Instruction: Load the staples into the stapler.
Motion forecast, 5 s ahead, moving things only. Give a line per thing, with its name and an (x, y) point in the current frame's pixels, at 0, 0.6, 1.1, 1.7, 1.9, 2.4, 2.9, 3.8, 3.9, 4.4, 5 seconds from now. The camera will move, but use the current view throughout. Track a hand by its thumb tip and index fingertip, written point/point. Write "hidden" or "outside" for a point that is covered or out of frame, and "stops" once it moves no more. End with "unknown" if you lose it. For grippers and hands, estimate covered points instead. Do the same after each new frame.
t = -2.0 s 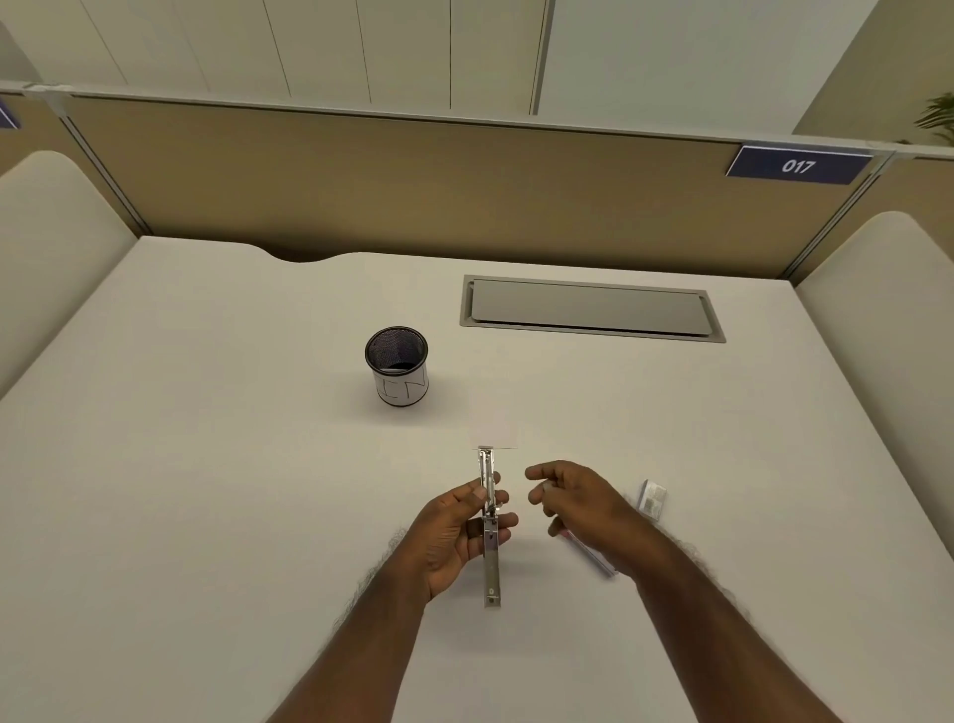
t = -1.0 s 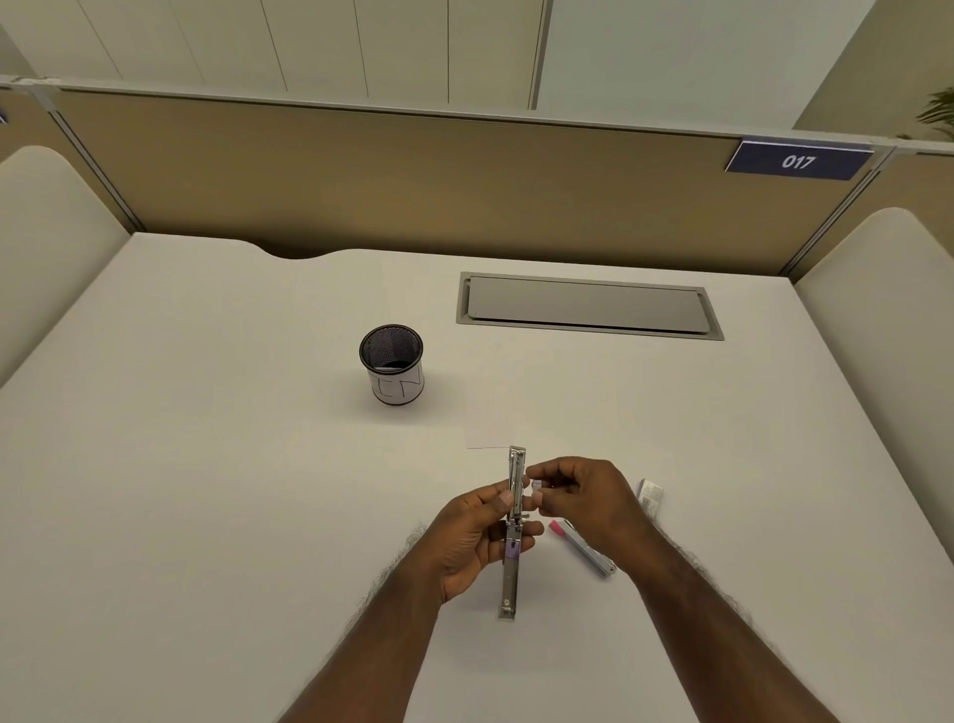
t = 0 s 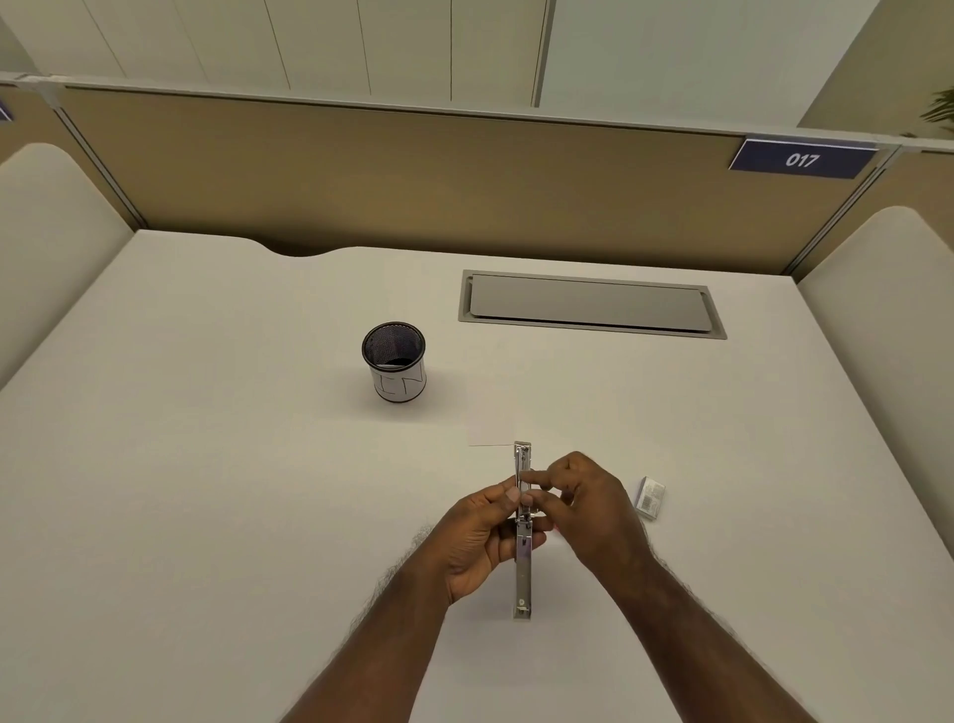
silver and purple stapler: (523, 531) (525, 535) (529, 542) (536, 546) (527, 537) (532, 540) (530, 538) (525, 508) (521, 514) (523, 516) (510, 519)
left hand: (521, 492)/(541, 483) (525, 498)/(547, 488) (528, 506)/(549, 496) (532, 509)/(551, 504) (519, 497)/(536, 492) (525, 499)/(544, 502) (525, 495)/(542, 496) (523, 512)/(542, 509) (524, 519)/(541, 508) (521, 524)/(531, 497) (463, 471)/(476, 456)
right hand: (526, 489)/(518, 473) (533, 494)/(525, 479) (535, 506)/(538, 485) (548, 467)/(549, 466) (533, 515)/(540, 501) (543, 507)/(535, 495) (541, 488)/(537, 466) (531, 495)/(515, 490) (527, 500)/(510, 503) (516, 503)/(511, 500) (497, 516)/(513, 515)

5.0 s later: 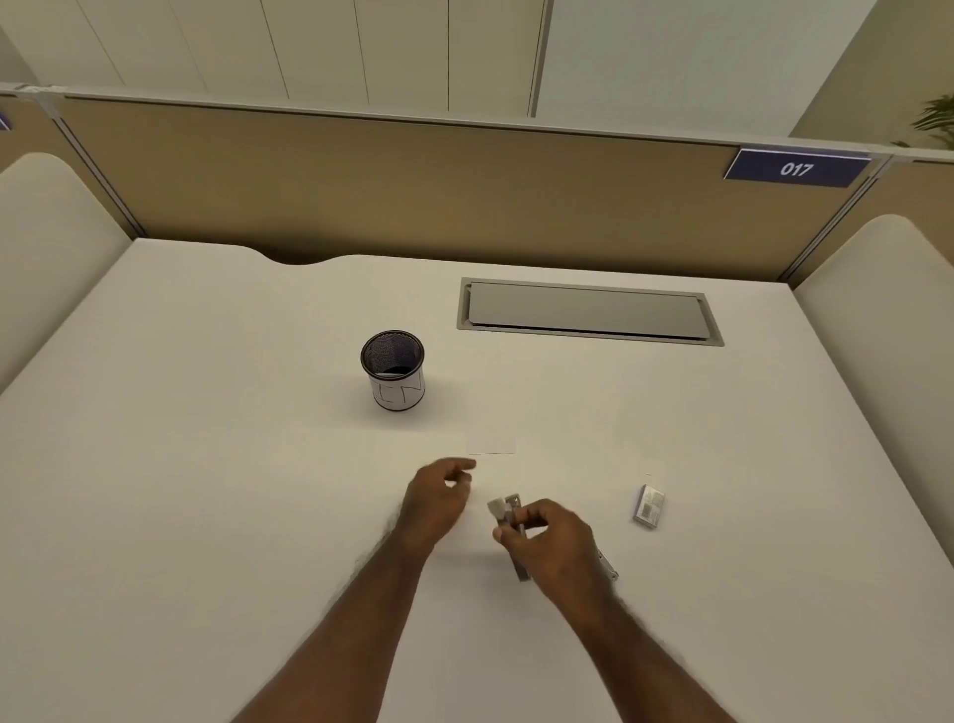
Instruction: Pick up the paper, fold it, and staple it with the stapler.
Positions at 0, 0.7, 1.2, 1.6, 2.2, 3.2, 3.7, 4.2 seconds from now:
silver and purple stapler: (510, 529) (486, 537) (495, 553) stops
small white paper: (490, 432) (496, 433) (492, 421) (507, 437) (485, 449) (483, 455) (483, 457) (489, 466)
left hand: (463, 480)/(475, 465) (486, 446)/(479, 432) (479, 431)/(480, 436) (479, 457)/(488, 458) (476, 452)/(487, 446) (481, 450)/(501, 460) (476, 451)/(487, 451) (481, 454)/(494, 450)
right hand: (497, 526)/(513, 525) (470, 530)/(495, 522) (520, 475)/(526, 465) (519, 441)/(513, 436) (508, 447)/(511, 425) (474, 486)/(484, 435) (499, 460)/(510, 432) (511, 459)/(510, 462)

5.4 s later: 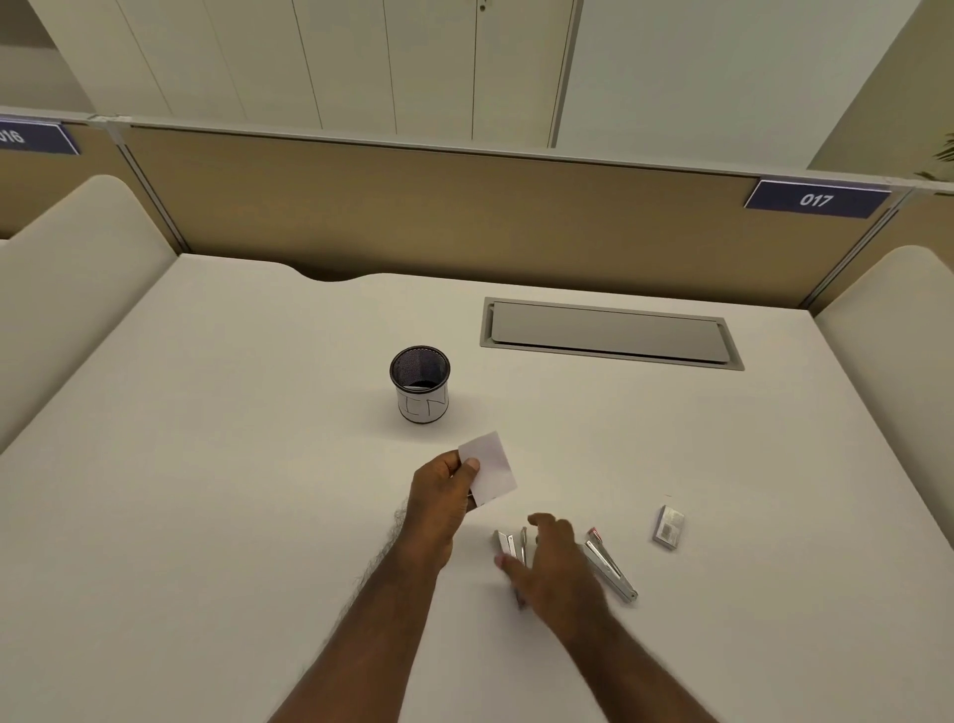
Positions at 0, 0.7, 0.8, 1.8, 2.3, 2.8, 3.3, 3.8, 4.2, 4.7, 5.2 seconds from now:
silver and purple stapler: (513, 558) (542, 505) (551, 486) (535, 481) (539, 480) (538, 479) (526, 512) (520, 552) (528, 575) stops
small white paper: (487, 468) (482, 465) (485, 464) (512, 480) (515, 481) (519, 483) (478, 457) (490, 441) (535, 335) (643, 204) (612, 164)
left hand: (473, 463)/(485, 453) (466, 461)/(469, 450) (469, 458)/(472, 446) (496, 464)/(506, 454) (499, 466)/(511, 458) (502, 469)/(515, 462) (459, 455)/(458, 441) (463, 438)/(466, 429) (500, 331)/(507, 329) (569, 213)/(579, 194) (589, 174)/(611, 147)
right hand: (497, 553)/(527, 520) (531, 509)/(530, 484) (539, 485)/(530, 468) (519, 478)/(521, 483) (517, 477)/(525, 486) (519, 477)/(525, 485) (510, 506)/(528, 504) (501, 547)/(523, 525) (562, 330)/(551, 321) (676, 204)/(673, 197) (664, 202)/(647, 155)

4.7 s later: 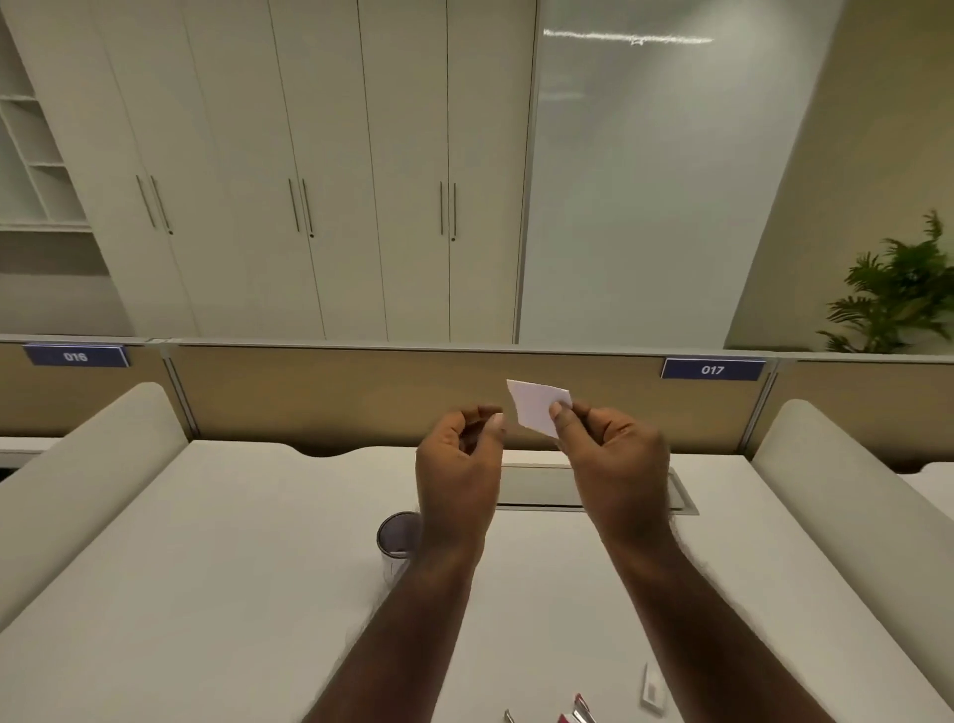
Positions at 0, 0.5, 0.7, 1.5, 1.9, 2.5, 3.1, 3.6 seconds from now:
small white paper: (538, 407) (513, 390) (522, 395) (521, 395) (517, 393) (506, 405) (456, 534) (435, 544)
left hand: (496, 414)/(500, 404) (502, 394)/(512, 381) (505, 390)/(513, 378) (520, 384)/(522, 375) (492, 374)/(520, 377) (501, 411)/(511, 397) (438, 512)/(447, 510) (401, 599)/(394, 568)
right hand: (555, 408)/(557, 402) (542, 410)/(531, 385) (546, 383)/(550, 362) (545, 388)/(534, 385) (552, 386)/(530, 386) (509, 434)/(497, 409) (480, 529)/(473, 524) (462, 541)/(458, 531)

